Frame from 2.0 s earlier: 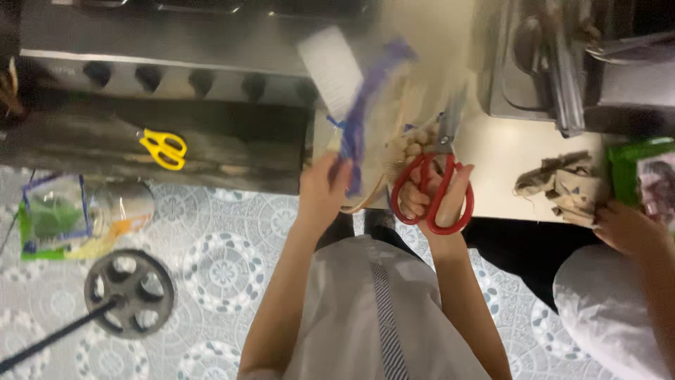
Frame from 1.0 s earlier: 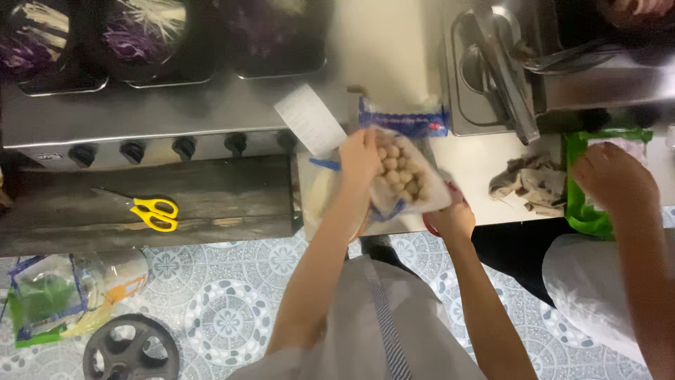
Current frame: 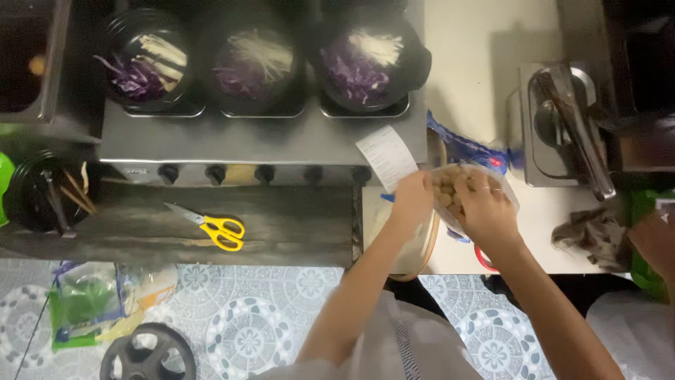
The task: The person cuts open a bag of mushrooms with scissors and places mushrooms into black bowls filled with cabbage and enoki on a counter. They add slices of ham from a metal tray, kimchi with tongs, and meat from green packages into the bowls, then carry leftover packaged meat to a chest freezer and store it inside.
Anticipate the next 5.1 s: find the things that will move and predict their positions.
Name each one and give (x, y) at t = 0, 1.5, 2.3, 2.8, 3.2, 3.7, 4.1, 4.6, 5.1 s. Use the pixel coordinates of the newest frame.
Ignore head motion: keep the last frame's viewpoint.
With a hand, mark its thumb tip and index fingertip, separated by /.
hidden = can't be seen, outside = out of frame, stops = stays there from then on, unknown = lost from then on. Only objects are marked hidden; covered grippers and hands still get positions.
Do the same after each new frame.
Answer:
clear plastic bag of mushrooms: (469, 195) (475, 200) hidden hidden hidden (446, 181) (446, 181) (475, 208) (473, 202)
handful of round mushrooms: hidden (491, 187) (169, 30) (173, 60) (181, 84) stops
left hand: (428, 175)/(430, 180) (421, 157)/(421, 155) (175, 121)/(185, 119) (171, 125)/(183, 125) (200, 123)/(208, 124) (257, 136)/(264, 138) (364, 176)/(368, 170) (485, 269)/(471, 229) (497, 264)/(476, 227)
right hand: (456, 211)/(457, 180) (481, 190)/(483, 178) (158, 34)/(153, 26) (159, 49)/(152, 42) (232, 55)/(230, 47) (291, 72)/(283, 67) (445, 158)/(444, 144) (483, 226)/(488, 192) (494, 224)/(488, 208)

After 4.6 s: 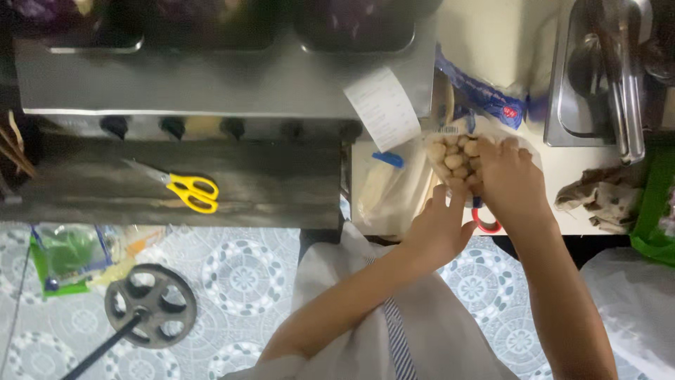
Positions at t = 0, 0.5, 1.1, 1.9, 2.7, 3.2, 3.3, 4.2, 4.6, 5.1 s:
handful of round mushrooms: hidden (488, 168) (485, 124) outside (235, 1) stops
handful of round mushrooms: hidden hidden hidden hidden hidden (455, 152) (461, 153) outside outside outside
left hand: (472, 230)/(461, 186) (486, 225)/(467, 184) (420, 212)/(410, 172) (255, 131)/(243, 107) (459, 192)/(443, 180) (434, 166)/(426, 163) (433, 164)/(425, 159) (395, 111)/(386, 101) (391, 95)/(383, 86) (381, 85)/(376, 77)
right hand: (476, 181)/(487, 142) (488, 181)/(484, 162) (460, 131)/(459, 105) (243, 2)/outside (452, 189)/(455, 161) (435, 185)/(440, 153) (449, 168)/(454, 147) (421, 7)/outside (398, 5)/(389, 3) outside

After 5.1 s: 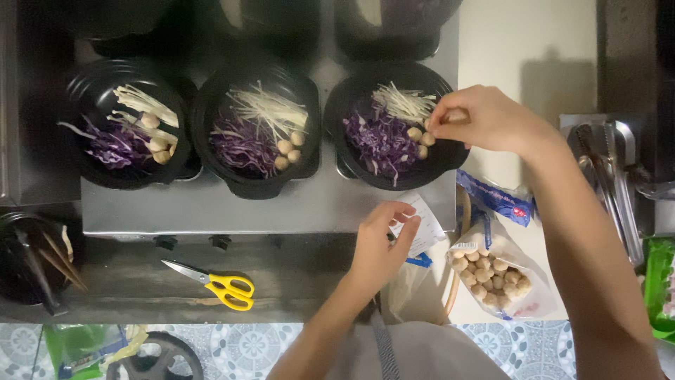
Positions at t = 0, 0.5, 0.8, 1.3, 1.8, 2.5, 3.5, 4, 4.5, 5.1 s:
clear plastic bag of mushrooms: (493, 277) (493, 288) (497, 271) (488, 256) (494, 258) (494, 261) (487, 259) (478, 269) stops
handful of round mushrooms: hidden hidden hidden hidden hidden (473, 264) (476, 253) (495, 262) (408, 8) (413, 35)
left hand: (416, 221)/(411, 211) (447, 275)/(450, 251) (468, 283)/(464, 250) (461, 252)/(448, 239) (464, 252)/(465, 258) (456, 249)/(465, 253) (447, 255)/(457, 259) (454, 256)/(444, 238) (413, 145)/(398, 116) (485, 242)/(481, 210)
right hand: (439, 133)/(436, 127) (488, 272)/(480, 268) (473, 281)/(467, 253) (457, 280)/(458, 248) (467, 271)/(463, 255) (467, 277)/(465, 265) (473, 268)/(466, 248) (494, 273)/(480, 254) (392, 21)/(394, 5) (503, 153)/(493, 144)

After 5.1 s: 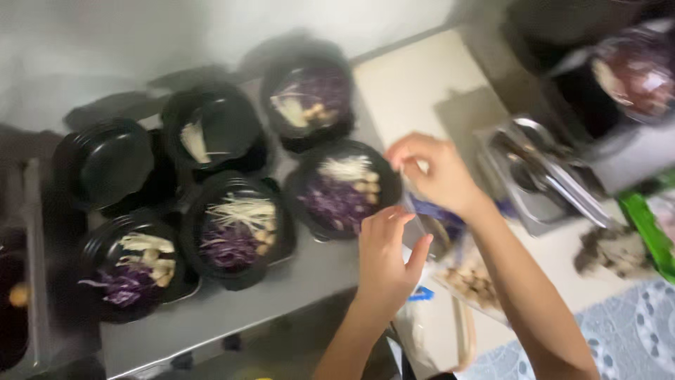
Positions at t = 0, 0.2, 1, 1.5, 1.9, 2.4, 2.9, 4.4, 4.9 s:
left hand: (427, 239)/(409, 214) (547, 309)/(533, 280) outside outside outside outside outside outside outside
right hand: (410, 167)/(398, 164) (558, 271)/(549, 272) outside outside outside outside outside outside outside

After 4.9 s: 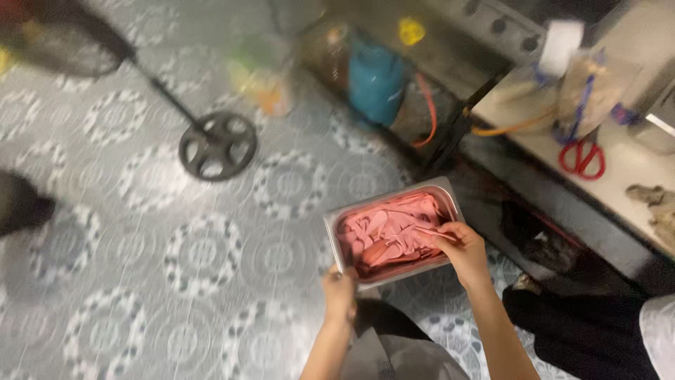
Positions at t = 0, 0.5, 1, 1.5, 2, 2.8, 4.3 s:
metal tray of ham slices: (395, 232) (411, 93) (419, 57) (418, 70) (419, 71) (450, 93) (460, 93)
small bunch of pink ham slices: (430, 233) (442, 84) outside outside stops
left hand: (351, 271)/(354, 273) (368, 121)/(370, 119) (377, 66)/(377, 69) (373, 71)/(374, 73) (378, 67)/(381, 70) (401, 97)/(404, 97) (415, 89)/(407, 90)
right hand: (435, 235)/(438, 229) (449, 88)/(455, 84) outside outside (412, 75)/(419, 66) (448, 88)/(450, 83) (464, 97)/(468, 87)

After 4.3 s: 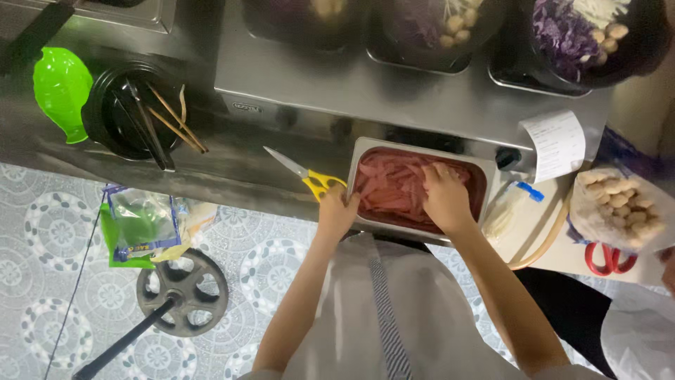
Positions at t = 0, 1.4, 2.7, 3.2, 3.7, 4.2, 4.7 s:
small bunch of pink ham slices: (430, 172) outside stops
small bunch of pink ham slices: hidden (491, 172) (603, 9) stops
left hand: (356, 194)/(346, 196) (484, 182)/(492, 169) (495, 118)/(497, 105) (379, 194)/(383, 187) (385, 199)/(386, 193) (389, 189)/(384, 184) (404, 198)/(404, 192)
right hand: (427, 188)/(423, 170) (513, 167)/(515, 154) (505, 158)/(515, 149) (423, 201)/(411, 183) (401, 211)/(395, 195) (404, 205)/(405, 188) (410, 211)/(415, 193)

